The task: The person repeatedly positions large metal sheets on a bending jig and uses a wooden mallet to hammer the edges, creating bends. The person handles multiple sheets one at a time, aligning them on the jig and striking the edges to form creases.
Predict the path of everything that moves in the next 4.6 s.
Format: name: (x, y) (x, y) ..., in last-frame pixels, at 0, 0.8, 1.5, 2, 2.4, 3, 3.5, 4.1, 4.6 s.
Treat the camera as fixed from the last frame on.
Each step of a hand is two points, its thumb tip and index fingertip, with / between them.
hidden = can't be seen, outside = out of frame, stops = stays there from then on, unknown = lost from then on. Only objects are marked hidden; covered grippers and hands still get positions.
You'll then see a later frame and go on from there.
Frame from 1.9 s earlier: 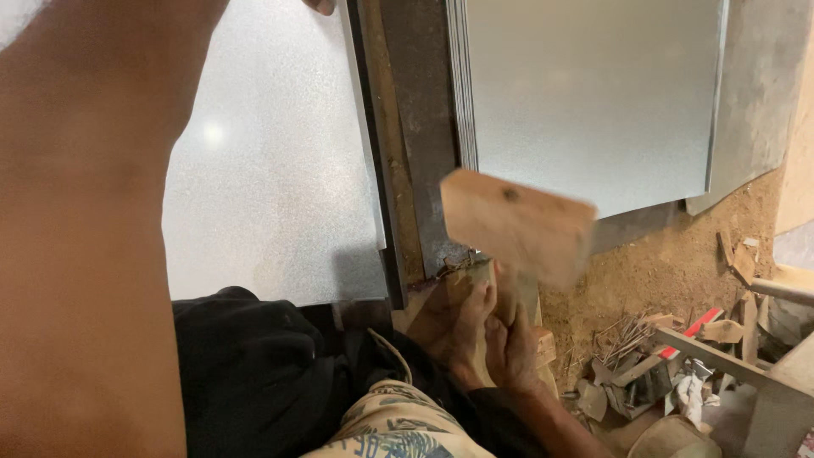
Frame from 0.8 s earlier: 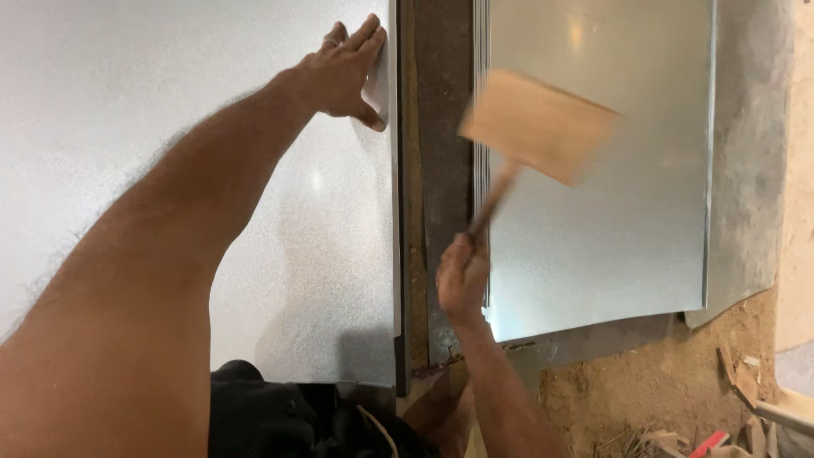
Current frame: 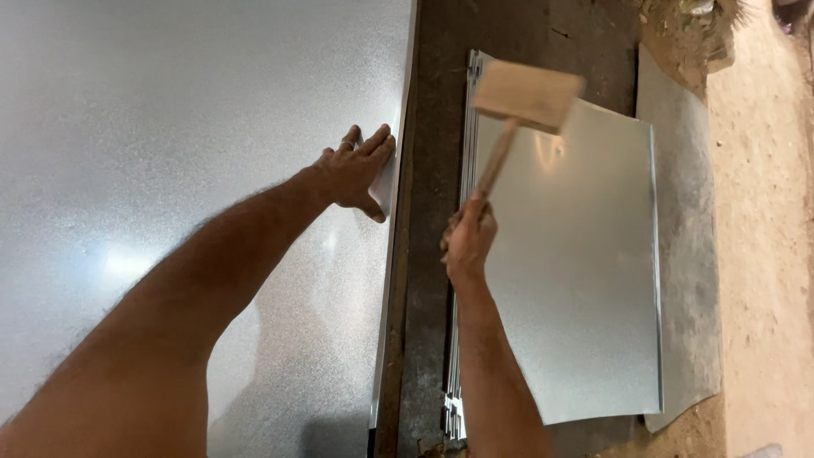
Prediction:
wooden mallet: (515, 117) (566, 38) (463, 35) (487, 75) (471, 108) (488, 189) (448, 254) (433, 260) (503, 195)
large galvanized metal sheet: (184, 197) (203, 198) (204, 192) (208, 193) (208, 199) (214, 210) (218, 225) (216, 220) (206, 206)
right hand: (475, 196)/(457, 216) (489, 103)/(467, 123) (456, 87)/(446, 115) (466, 138)/(450, 165) (457, 176)/(443, 203) (458, 251)/(441, 278) (431, 329)/(422, 351) (420, 337)/(410, 359) (464, 248)/(447, 272)

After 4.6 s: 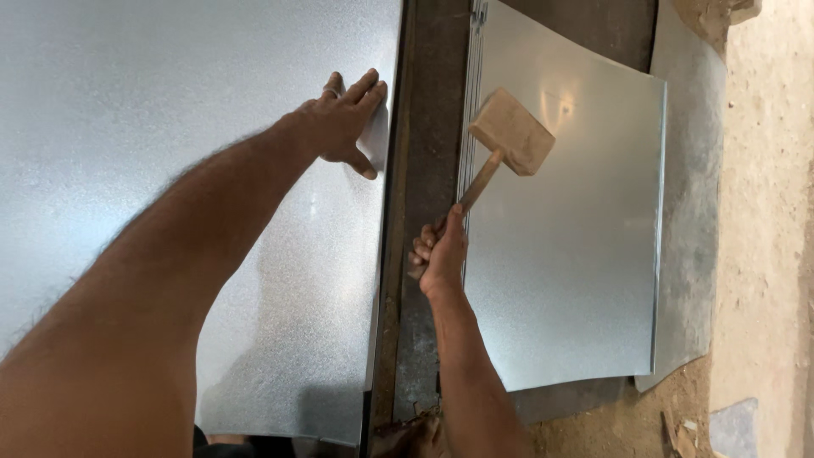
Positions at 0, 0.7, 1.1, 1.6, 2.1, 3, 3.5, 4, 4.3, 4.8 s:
wooden mallet: (502, 149) (455, 21) outside (414, 232) (617, 419) (488, 415) (443, 343) (500, 298) (498, 300) outside
large galvanized metal sheet: (178, 165) (174, 125) (166, 120) (173, 185) (137, 256) (165, 258) (154, 253) (157, 240) (132, 191) (132, 191)
left hand: (366, 182)/(384, 84) (367, 188)/(381, 90) (366, 189)/(379, 90) (362, 216)/(380, 155) (339, 322)/(352, 230) (331, 321)/(348, 232) (331, 324)/(348, 234) (333, 330)/(353, 240) (261, 324)/(282, 264) outside
right hand: (460, 207)/(442, 232) (440, 106)/(429, 136) (439, 38)/(432, 71) (398, 308)/(390, 323) (481, 386)/(451, 389) (423, 418)/(404, 447) (395, 349)/(386, 377) (427, 278)/(412, 299) (456, 317)/(442, 326) (471, 385)/(473, 389)

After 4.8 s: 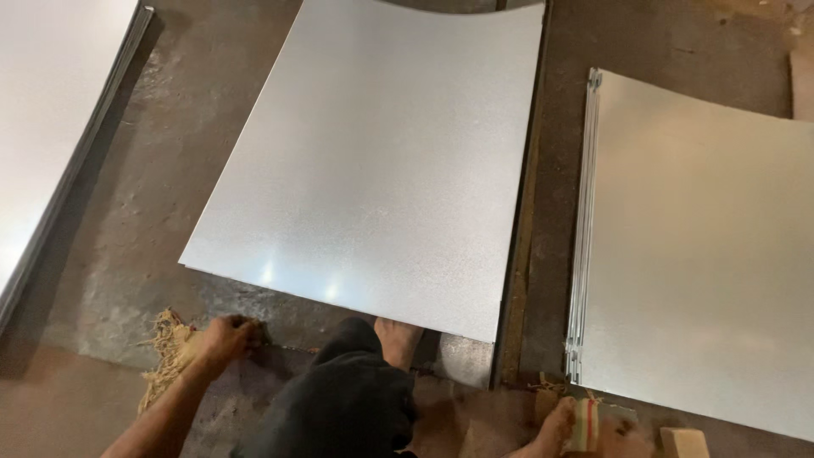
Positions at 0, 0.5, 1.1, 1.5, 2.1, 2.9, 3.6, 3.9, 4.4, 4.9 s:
large galvanized metal sheet: (388, 153) (382, 151) (437, 146) (574, 147) (492, 169) (475, 151) (408, 158) (377, 151) (374, 156) (447, 254)
left hand: (256, 322)/(259, 321) (349, 302)/(362, 305) (385, 299)/(392, 306) (427, 293)/(428, 304) (423, 259)/(427, 254) (404, 171)/(410, 175) (272, 218)/(252, 220) (263, 234)/(244, 232) (275, 232)/(260, 226) (463, 267)/(465, 249)
right hand: (603, 401)/(607, 412) (509, 225)/(522, 227) (558, 227)/(555, 232) (668, 341)/(666, 336) (550, 297)/(545, 296) (580, 365)/(566, 364) (555, 309)/(586, 296) (507, 320)/(513, 323) (490, 326)/(504, 325) outside

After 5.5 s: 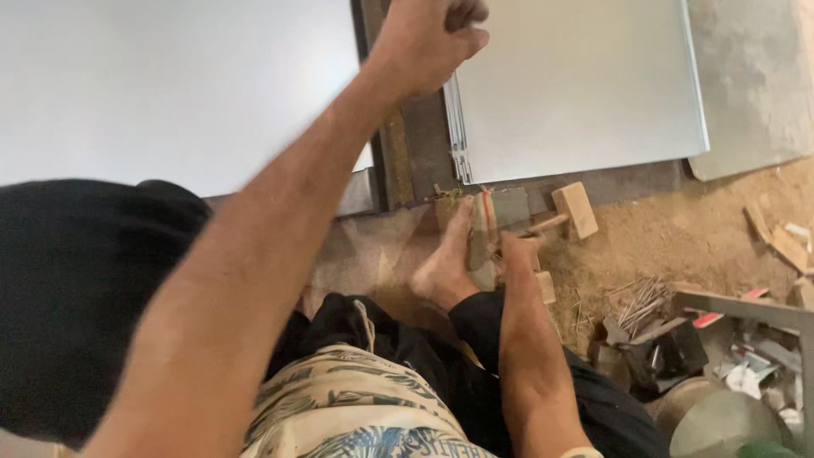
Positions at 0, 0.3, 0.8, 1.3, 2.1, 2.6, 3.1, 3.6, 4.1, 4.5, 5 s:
wooden mallet: (567, 216) (578, 206) (454, 150) (479, 136) (512, 124) (498, 129) (516, 111) (413, 97) (498, 170) (409, 172) (445, 100)
large galvanized metal sheet: (165, 83) (145, 100) (206, 152) (237, 169) (223, 162) (223, 163) (203, 140) (180, 95) (182, 85) (182, 44) outside
left hand: (480, 29)/(472, 23) (347, 158)/(353, 168) (364, 163)/(361, 169) (371, 173)/(368, 183) (366, 172)/(366, 179) (365, 176)/(365, 183) (367, 178)/(364, 184) (362, 178)/(360, 183) (357, 174)/(354, 181) (356, 166)/(357, 172) (438, 15)/(415, 14)
right hand: (504, 230)/(526, 232) (559, 222)/(547, 233) (456, 223)/(455, 236) (450, 231)/(465, 227) (461, 212)/(463, 206) (458, 218)/(462, 220) (441, 193)/(444, 193) (422, 158)/(432, 166) (451, 212)/(434, 231) (419, 229)/(466, 208) (443, 177)/(448, 181)

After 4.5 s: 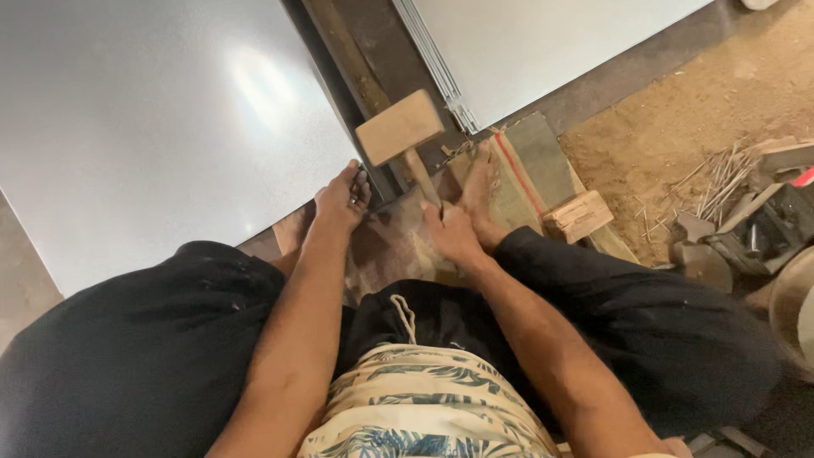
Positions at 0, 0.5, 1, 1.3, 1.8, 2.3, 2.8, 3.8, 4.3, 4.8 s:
wooden mallet: (406, 140) (415, 49) (373, 19) (386, 26) outside outside outside outside outside outside
large galvanized metal sheet: (153, 108) (93, 74) (60, 30) (82, 31) (88, 30) outside outside outside outside outside
left hand: (354, 155)/(358, 161) outside outside outside outside outside outside outside outside outside
right hand: (437, 194)/(477, 154) (442, 131)/(450, 132) (426, 18)/(440, 26) (441, 19)/(461, 32) outside outside outside outside outside outside

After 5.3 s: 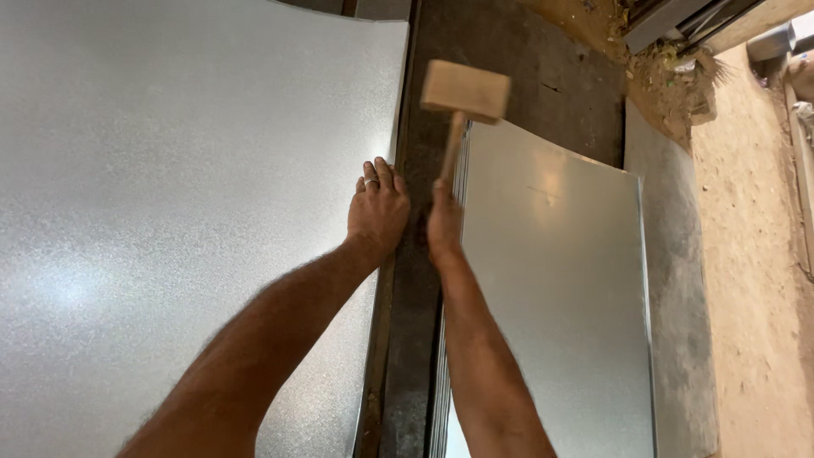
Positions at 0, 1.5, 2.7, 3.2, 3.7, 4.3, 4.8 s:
wooden mallet: (462, 107) (491, 142) (410, 269) (490, 377) (418, 420) (477, 292) (516, 222)
large galvanized metal sheet: (191, 223) (156, 241) (137, 278) (149, 295) (166, 304) (151, 267) (147, 258)
left hand: (388, 209)/(390, 166) (375, 272)/(374, 198) (350, 295)/(366, 211) (349, 292)/(364, 207) (343, 293)/(364, 209) (344, 298)/(367, 216) (344, 304)/(365, 224)
right hand: (443, 173)/(437, 190) (480, 222)/(467, 238) (426, 358)/(418, 363) outside outside (422, 352)/(406, 366) (461, 270)/(438, 285)

